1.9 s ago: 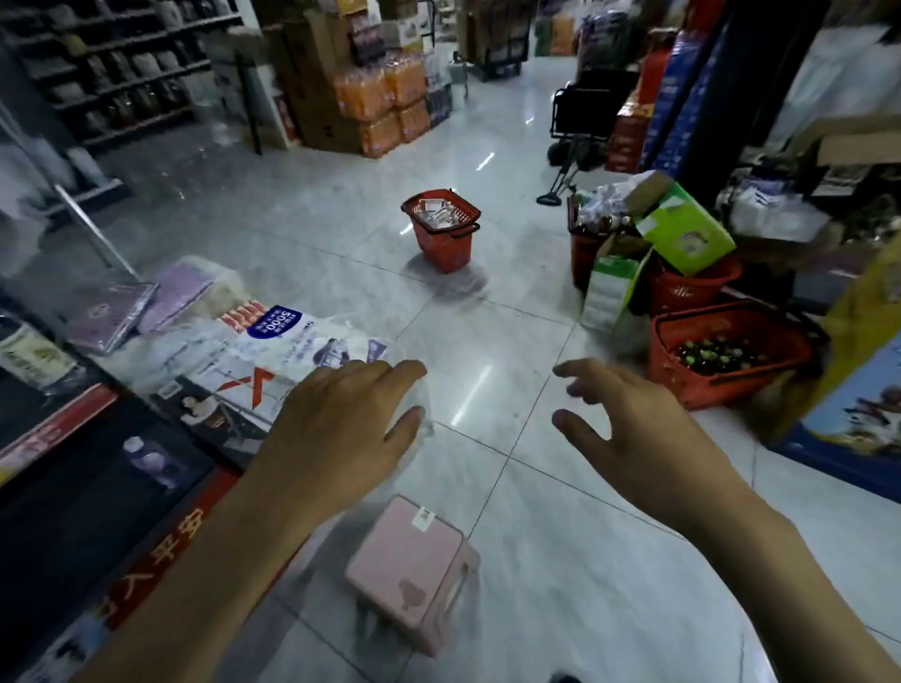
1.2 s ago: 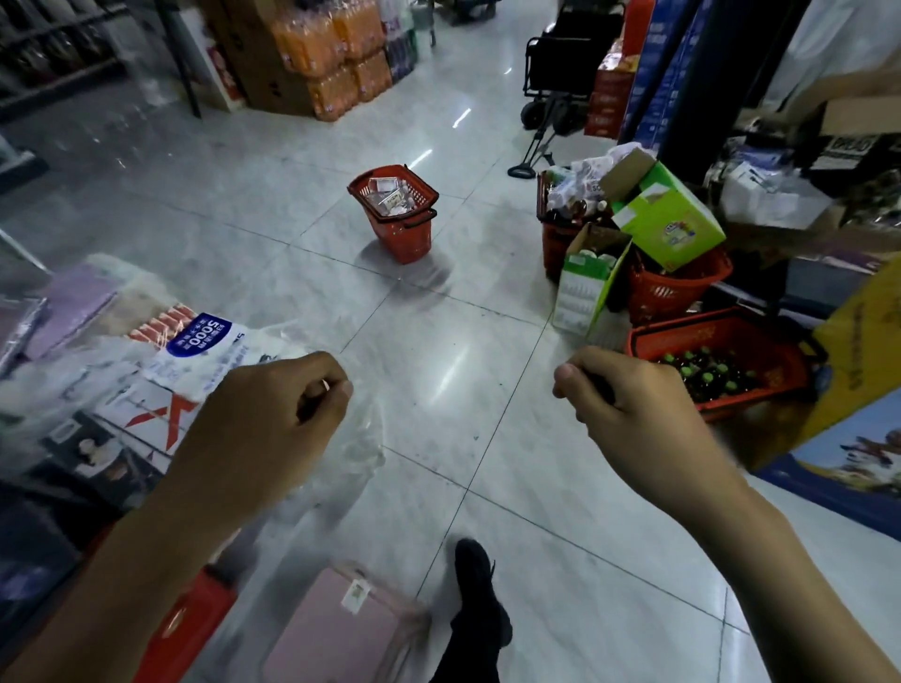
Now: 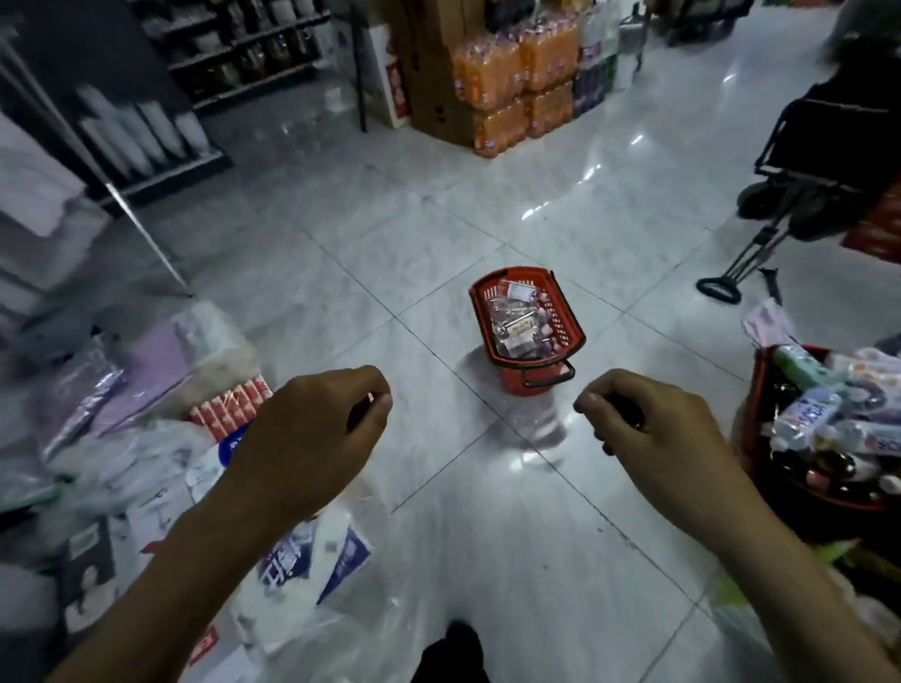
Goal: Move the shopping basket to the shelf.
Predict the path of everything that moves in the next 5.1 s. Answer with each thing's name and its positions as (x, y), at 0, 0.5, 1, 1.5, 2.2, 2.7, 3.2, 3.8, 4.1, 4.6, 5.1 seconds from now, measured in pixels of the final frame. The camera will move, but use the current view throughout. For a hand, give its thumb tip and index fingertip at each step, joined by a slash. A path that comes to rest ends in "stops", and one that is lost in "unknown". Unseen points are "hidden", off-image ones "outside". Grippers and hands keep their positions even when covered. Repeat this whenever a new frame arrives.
red shopping basket: (525, 330) (525, 330) (525, 330) (525, 330) (527, 333) (521, 339) (527, 326) (601, 506) (569, 682) outside outside
left hand: (384, 396)/(379, 418) (389, 199)/(385, 205) (478, 163)/(478, 165) (523, 208)/(528, 208) (505, 285)/(510, 278) (520, 278)/(526, 278) (609, 240)/(604, 244) (867, 492)/(871, 477) outside unknown
right hand: (582, 399)/(581, 422) (484, 202)/(480, 204) (550, 181)/(545, 182) (563, 258)/(571, 264) (535, 357)/(549, 371) (515, 365)/(525, 377) (482, 361)/(472, 387) (447, 518)/(423, 537) (372, 631)/(348, 637) outside outside

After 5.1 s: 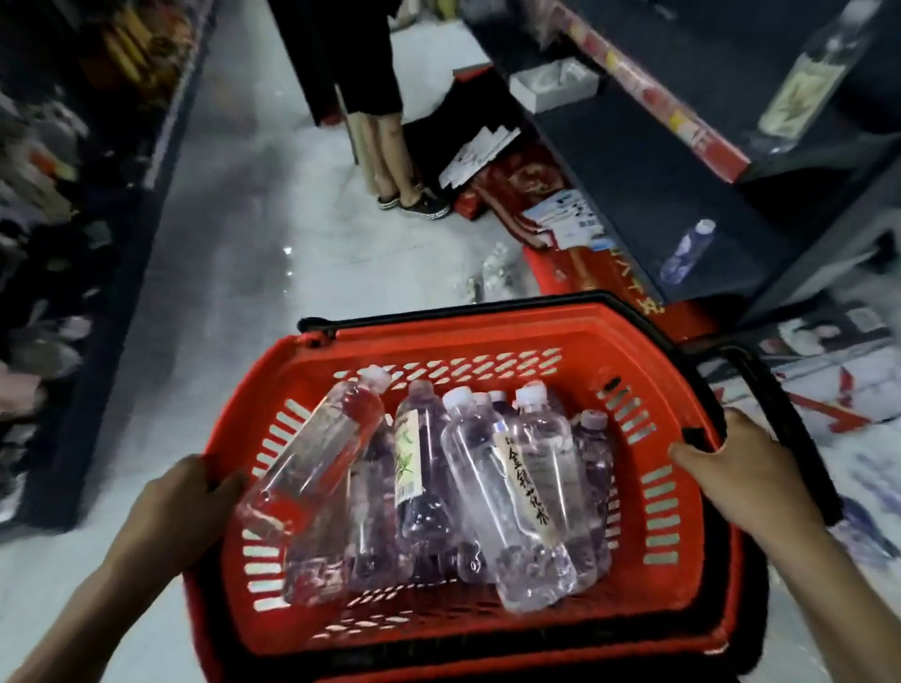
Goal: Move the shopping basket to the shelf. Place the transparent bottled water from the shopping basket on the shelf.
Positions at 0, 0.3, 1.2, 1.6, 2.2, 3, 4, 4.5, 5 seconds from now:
red shopping basket: (472, 493) (494, 361) (401, 170) (354, 188) (408, 266) (436, 315) (404, 310) stops
clear water bottle with cream label: (500, 500) (500, 500) (500, 500) (500, 500) (500, 500) (500, 500) (500, 500) (415, 304) (416, 302)
clear water bottle with cream label: (558, 479) (558, 479) (558, 479) (558, 479) (558, 479) (558, 479) (558, 479) (429, 300) (429, 302)
left hand: (243, 469)/(223, 492) (319, 318)/(303, 325) (305, 168)/(295, 175) (266, 193)/(251, 210) (335, 280)/(323, 291) (370, 318)/(369, 323) (384, 299)/(382, 306) (426, 298)/(412, 302) (426, 295)/(414, 303)
right hand: (662, 446)/(682, 433) (654, 358)/(677, 355) (489, 166)/(506, 159) (444, 169)/(453, 166) (477, 249)/(480, 246) (494, 297)/(502, 294) (431, 277)/(431, 270) (423, 302)/(427, 302) (422, 301)/(429, 300)

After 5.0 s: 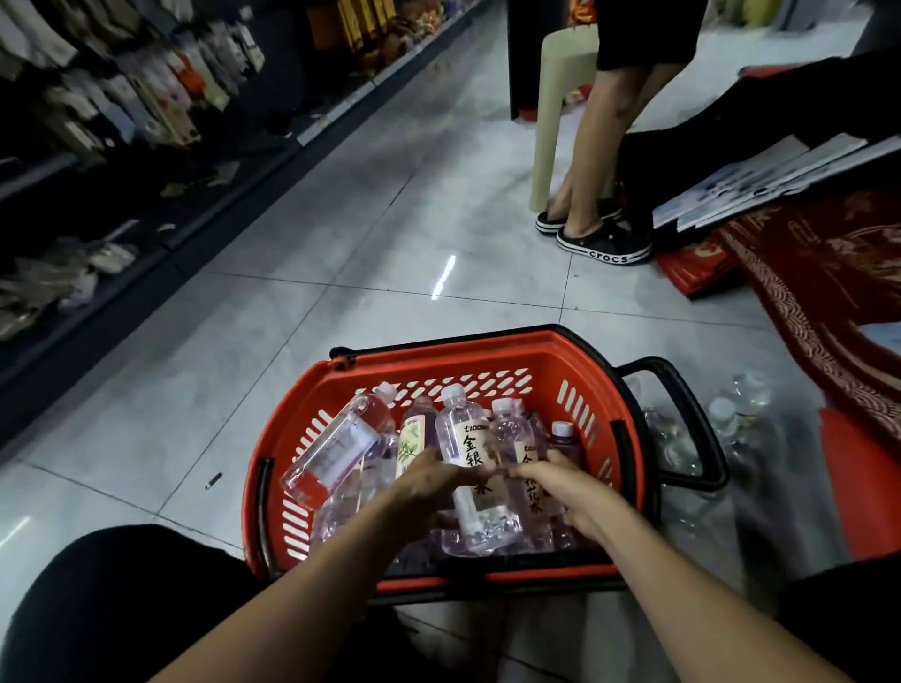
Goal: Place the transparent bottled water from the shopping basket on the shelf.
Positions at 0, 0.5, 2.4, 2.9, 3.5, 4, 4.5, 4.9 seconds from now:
left hand: (502, 473)/(474, 464) (487, 488)/(466, 452) unknown
right hand: (499, 466)/(528, 453) (510, 484)/(522, 462) unknown

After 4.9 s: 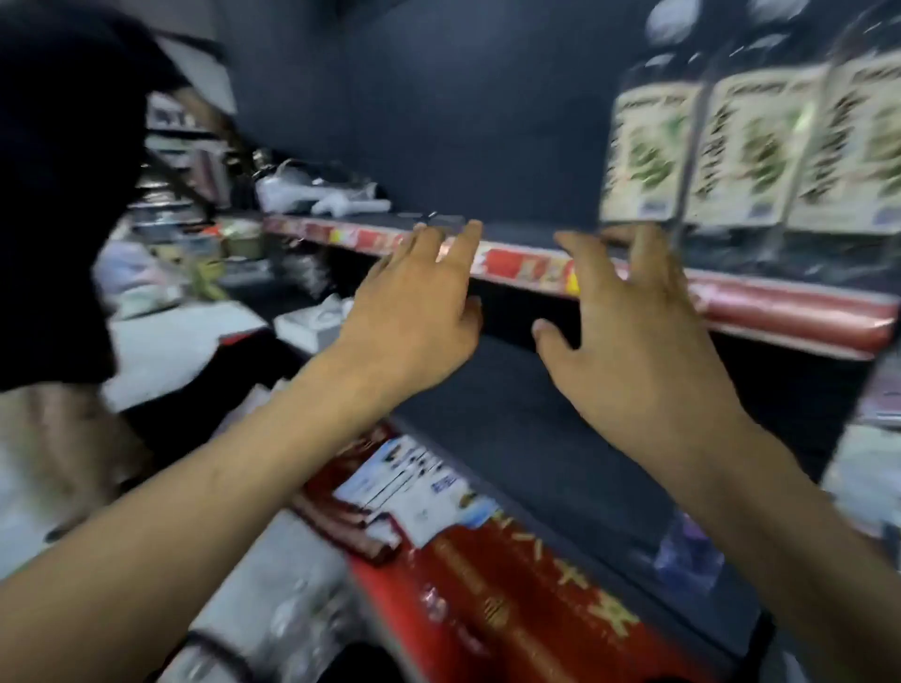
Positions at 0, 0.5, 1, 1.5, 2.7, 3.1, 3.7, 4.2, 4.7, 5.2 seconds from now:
clear water bottle with cream label: hidden outside outside outside outside outside (338, 351) (673, 118) (536, 134) (565, 153)
clear water bottle with cream label: hidden outside outside outside outside outside (433, 348) outside outside outside
left hand: (473, 295)/(464, 209) outside outside outside outside outside (348, 411)/(351, 334) (689, 208)/(668, 127) (541, 176)/(535, 145) (565, 182)/(561, 158)
right hand: (539, 322)/(566, 237) outside outside outside outside outside (393, 432)/(423, 342) outside outside outside

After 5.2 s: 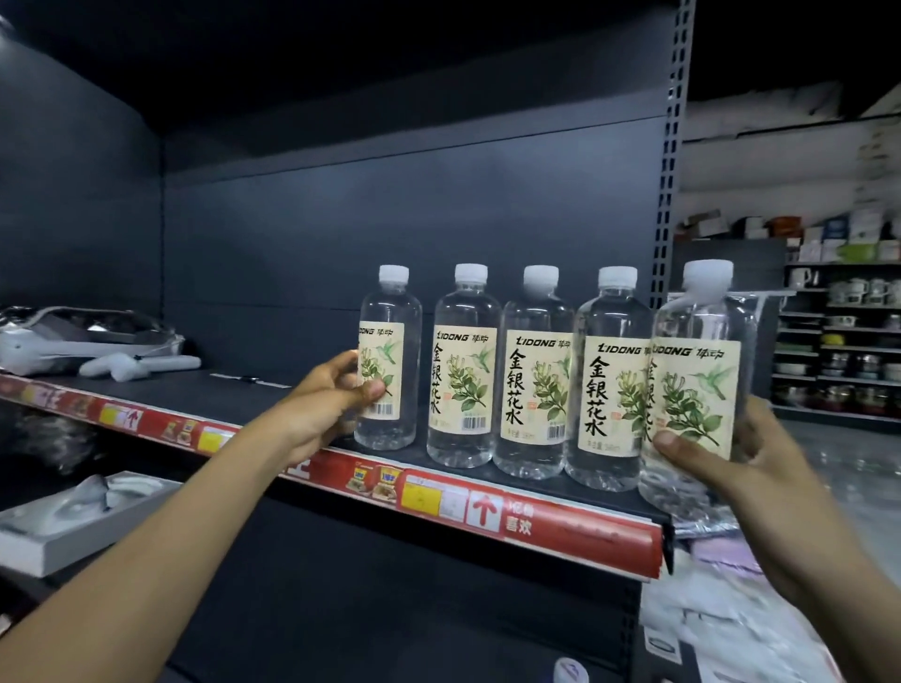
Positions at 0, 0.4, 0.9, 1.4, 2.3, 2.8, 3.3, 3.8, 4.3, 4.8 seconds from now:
clear water bottle with cream label: (463, 366) (453, 365) (446, 360) stops
clear water bottle with cream label: (535, 373) (535, 373) (535, 373) (513, 352) (510, 366) stops
clear water bottle with cream label: (610, 380) (610, 380) (610, 380) (568, 371) (563, 365) stops
clear water bottle with cream label: (694, 394) (665, 387) (616, 380) (618, 383) (617, 379) (609, 383) stops
left hand: (388, 389)/(383, 360) (494, 425)/(441, 318) (475, 415)/(430, 318) (521, 415)/(510, 318) (576, 468)/(558, 425) (585, 509)/(589, 460) unknown
right hand: (662, 442)/(684, 386) (623, 446)/(652, 380) (568, 430)/(613, 373) (607, 369)/(572, 381) (607, 449)/(643, 378) (627, 452)/(653, 372) unknown

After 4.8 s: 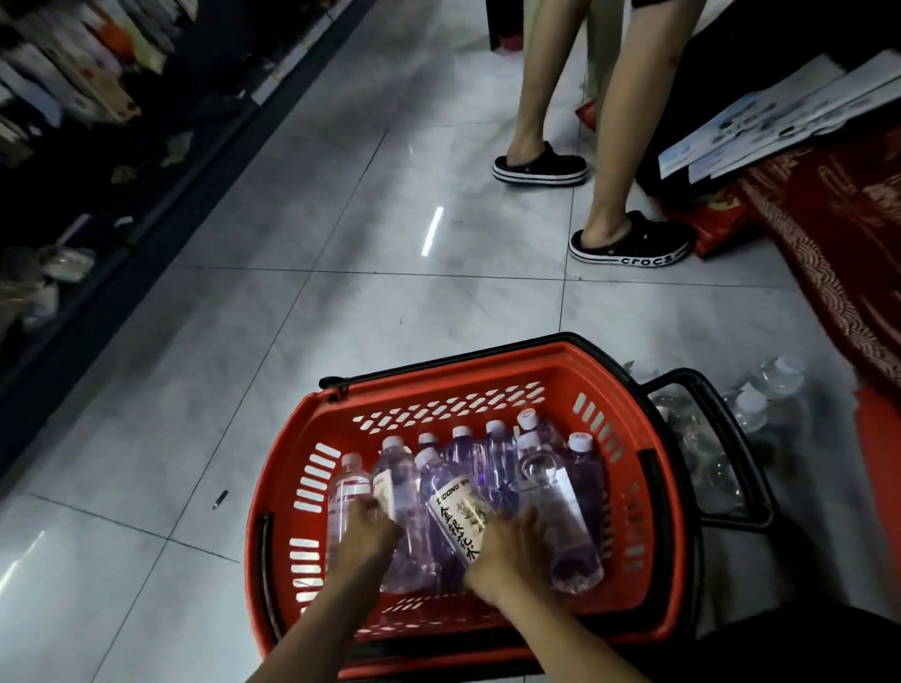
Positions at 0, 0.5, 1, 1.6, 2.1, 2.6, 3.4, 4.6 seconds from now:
clear water bottle with cream label: (403, 510) (437, 505) (455, 524) (688, 410) hidden hidden hidden hidden
clear water bottle with cream label: (460, 517) (488, 508) (508, 517) outside hidden hidden hidden hidden
left hand: (396, 526)/(391, 511) (458, 555)/(427, 528) (464, 582)/(469, 543) (689, 575)/(669, 398) unknown
right hand: (473, 574)/(500, 520) (462, 554)/(506, 512) (490, 571)/(535, 491) (765, 551)/(869, 394) unknown

